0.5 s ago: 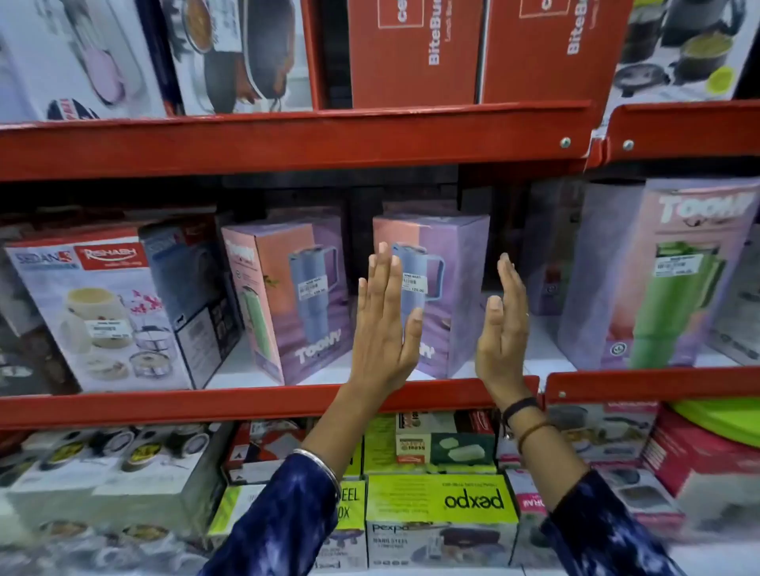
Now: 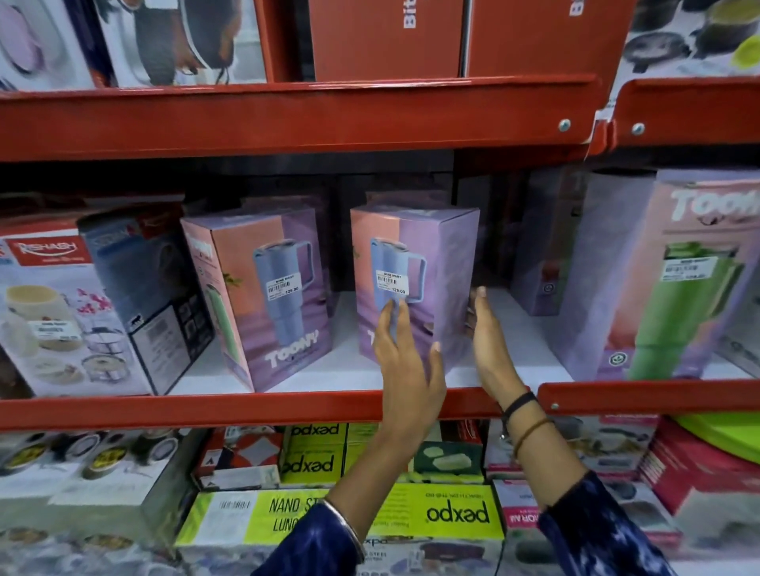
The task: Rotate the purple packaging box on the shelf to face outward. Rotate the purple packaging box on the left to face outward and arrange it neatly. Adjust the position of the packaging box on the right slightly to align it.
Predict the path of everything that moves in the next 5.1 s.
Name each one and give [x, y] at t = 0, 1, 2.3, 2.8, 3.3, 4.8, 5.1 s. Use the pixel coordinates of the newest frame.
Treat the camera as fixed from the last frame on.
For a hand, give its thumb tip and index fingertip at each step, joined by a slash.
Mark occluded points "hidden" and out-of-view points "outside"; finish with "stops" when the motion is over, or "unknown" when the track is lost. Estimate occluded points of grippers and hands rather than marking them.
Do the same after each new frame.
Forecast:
purple Toony tumbler box: [418, 291] [417, 275] [424, 289] stops
purple Toony tumbler box: [264, 297] [264, 297] [264, 297] [257, 294] [283, 283] [244, 304] [233, 311]
left hand: [435, 341]/[401, 299] [426, 322]/[378, 251] [209, 320]/[203, 285] [222, 301]/[217, 272] [185, 273]/[228, 261] [122, 319]/[182, 279] [98, 341]/[167, 293]
right hand: [474, 290]/[459, 286] [441, 296]/[465, 253] [293, 329]/[309, 291] [251, 341]/[277, 293] [239, 317]/[322, 269] [314, 308]/[312, 306] [318, 322]/[299, 319]

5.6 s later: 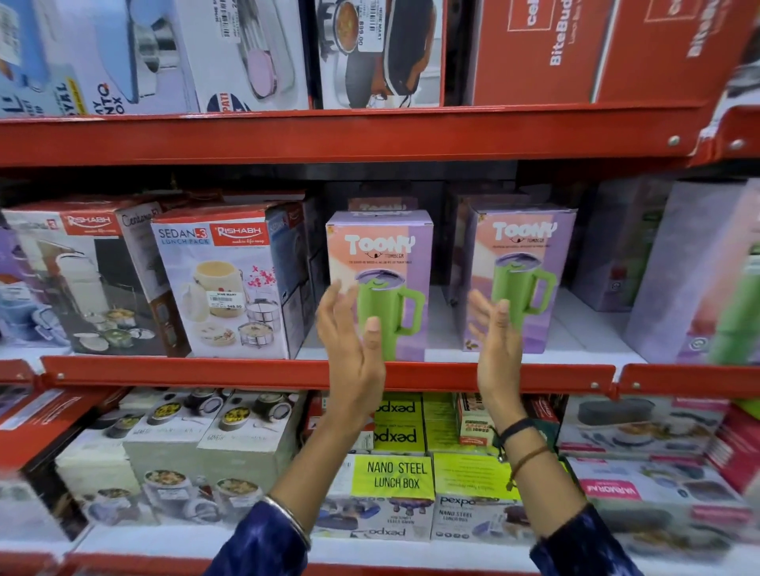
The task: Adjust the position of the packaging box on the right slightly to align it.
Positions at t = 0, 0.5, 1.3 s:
left hand: [369, 312]/[362, 278] [460, 274]/[464, 259] [475, 291]/[484, 278]
right hand: [502, 305]/[472, 291] [582, 285]/[554, 274] [609, 307]/[569, 295]

